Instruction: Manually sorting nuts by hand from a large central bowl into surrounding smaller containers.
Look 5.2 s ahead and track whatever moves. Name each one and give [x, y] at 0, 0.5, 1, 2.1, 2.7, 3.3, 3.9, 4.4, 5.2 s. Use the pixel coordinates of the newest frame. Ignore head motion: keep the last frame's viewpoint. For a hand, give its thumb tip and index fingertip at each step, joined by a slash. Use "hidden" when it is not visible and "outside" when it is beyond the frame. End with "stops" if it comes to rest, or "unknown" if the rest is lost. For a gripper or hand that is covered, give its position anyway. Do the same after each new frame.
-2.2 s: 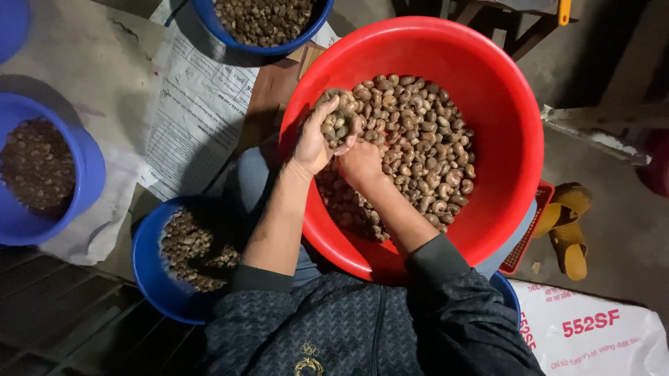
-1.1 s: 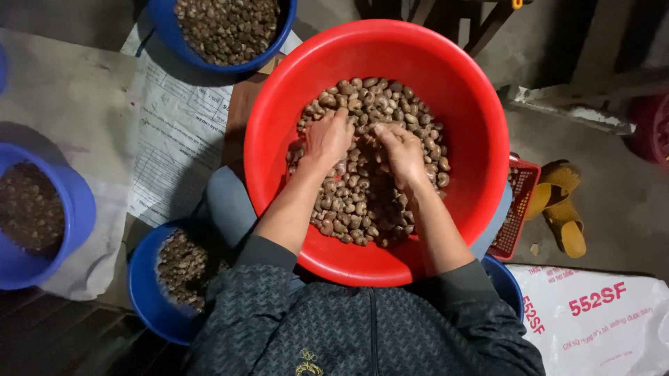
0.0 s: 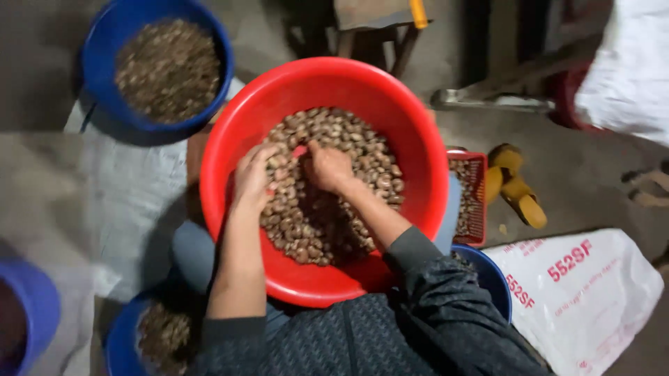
handful of in-shell cashew nuts: [270, 170] [300, 179] [317, 177] [463, 293] hidden hidden hidden hidden hidden
left hand: [272, 146]/[276, 148] [297, 162]/[298, 157] [321, 180]/[326, 165] [269, 189]/[269, 182] [272, 193]/[274, 175] [270, 188]/[275, 185] [254, 179]/[252, 167] [260, 180]/[256, 171] [229, 161]/[234, 144]
right hand: [309, 161]/[312, 155] [311, 150]/[293, 161] [322, 140]/[311, 154] [476, 281]/[464, 273] [476, 251]/[484, 247] [329, 173]/[324, 166] [262, 168]/[255, 151] [291, 156]/[292, 150] [272, 181]/[278, 176]

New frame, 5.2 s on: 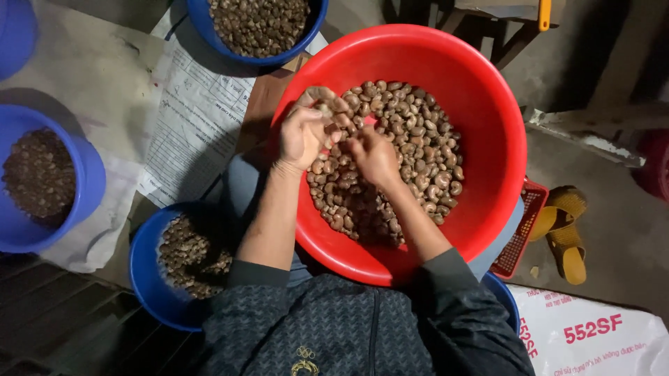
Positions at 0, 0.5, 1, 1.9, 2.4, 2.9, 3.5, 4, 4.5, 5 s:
handful of in-shell cashew nuts: [325, 116] [327, 126] hidden hidden [334, 128] [336, 132] [339, 136] [341, 135] hidden hidden
left hand: [321, 110]/[330, 94] [338, 119]/[340, 118] [339, 130]/[334, 122] [343, 115]/[343, 122] [340, 103]/[346, 106] [334, 147]/[330, 141] [350, 115]/[352, 114] [354, 140]/[349, 131] [352, 139]/[352, 131] [344, 134]/[352, 116]
right hand: [347, 144]/[353, 141] [339, 144]/[349, 134] [407, 122]/[391, 121] [370, 155]/[370, 148] [369, 152]/[367, 144] [378, 144]/[377, 140] [374, 145]/[372, 142] [376, 140]/[375, 141] [373, 144]/[372, 137] [373, 139]/[373, 118]

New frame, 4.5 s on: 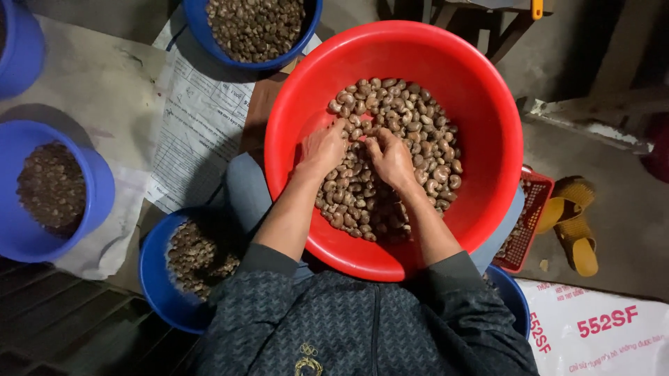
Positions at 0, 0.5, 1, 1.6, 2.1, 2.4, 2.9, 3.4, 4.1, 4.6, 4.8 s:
handful of in-shell cashew nuts: hidden hidden hidden [333, 135] [324, 139] [326, 139] [351, 112] [339, 125] hidden hidden hidden
left hand: [346, 139]/[346, 131] [339, 134]/[346, 116] [338, 126]/[339, 110] [344, 118]/[344, 122] [327, 116]/[332, 116] [330, 114]/[333, 124] [365, 108]/[366, 108] [352, 123]/[351, 130] [347, 123]/[347, 109] [351, 123]/[350, 115] [355, 116]/[353, 112]
right hand: [366, 143]/[366, 137] [366, 138]/[366, 117] [360, 154]/[355, 143] [361, 125]/[360, 119] [340, 130]/[348, 123] [350, 128]/[353, 132] [420, 119]/[410, 134] [377, 119]/[378, 112] [374, 129]/[375, 124] [369, 123]/[377, 120] [406, 125]/[397, 121]

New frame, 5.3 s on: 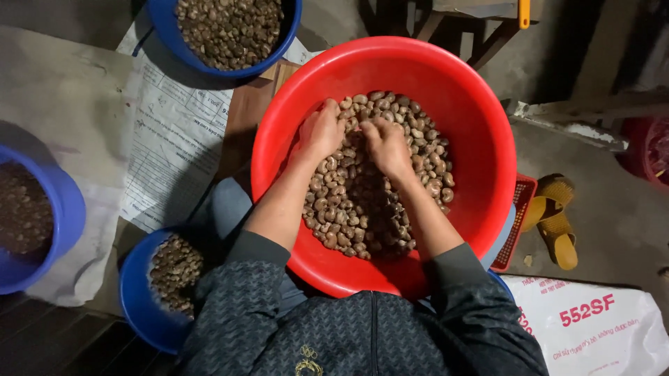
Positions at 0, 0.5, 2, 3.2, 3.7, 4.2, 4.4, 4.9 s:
handful of in-shell cashew nuts: hidden [332, 116] [390, 146] [481, 196] [483, 300] hidden hidden hidden
left hand: [343, 121]/[337, 115] [338, 94]/[347, 97] [342, 114]/[331, 102] [367, 155]/[371, 145] [344, 166]/[346, 162] [342, 155]/[340, 148] [368, 155]/[364, 144] [408, 164]/[405, 139]
right hand: [359, 126]/[360, 131] [343, 136]/[355, 131] [392, 119]/[390, 123] [501, 174]/[474, 169] [498, 291]/[488, 291] [486, 274]/[496, 281] [505, 225]/[490, 224] [497, 234]/[503, 230]

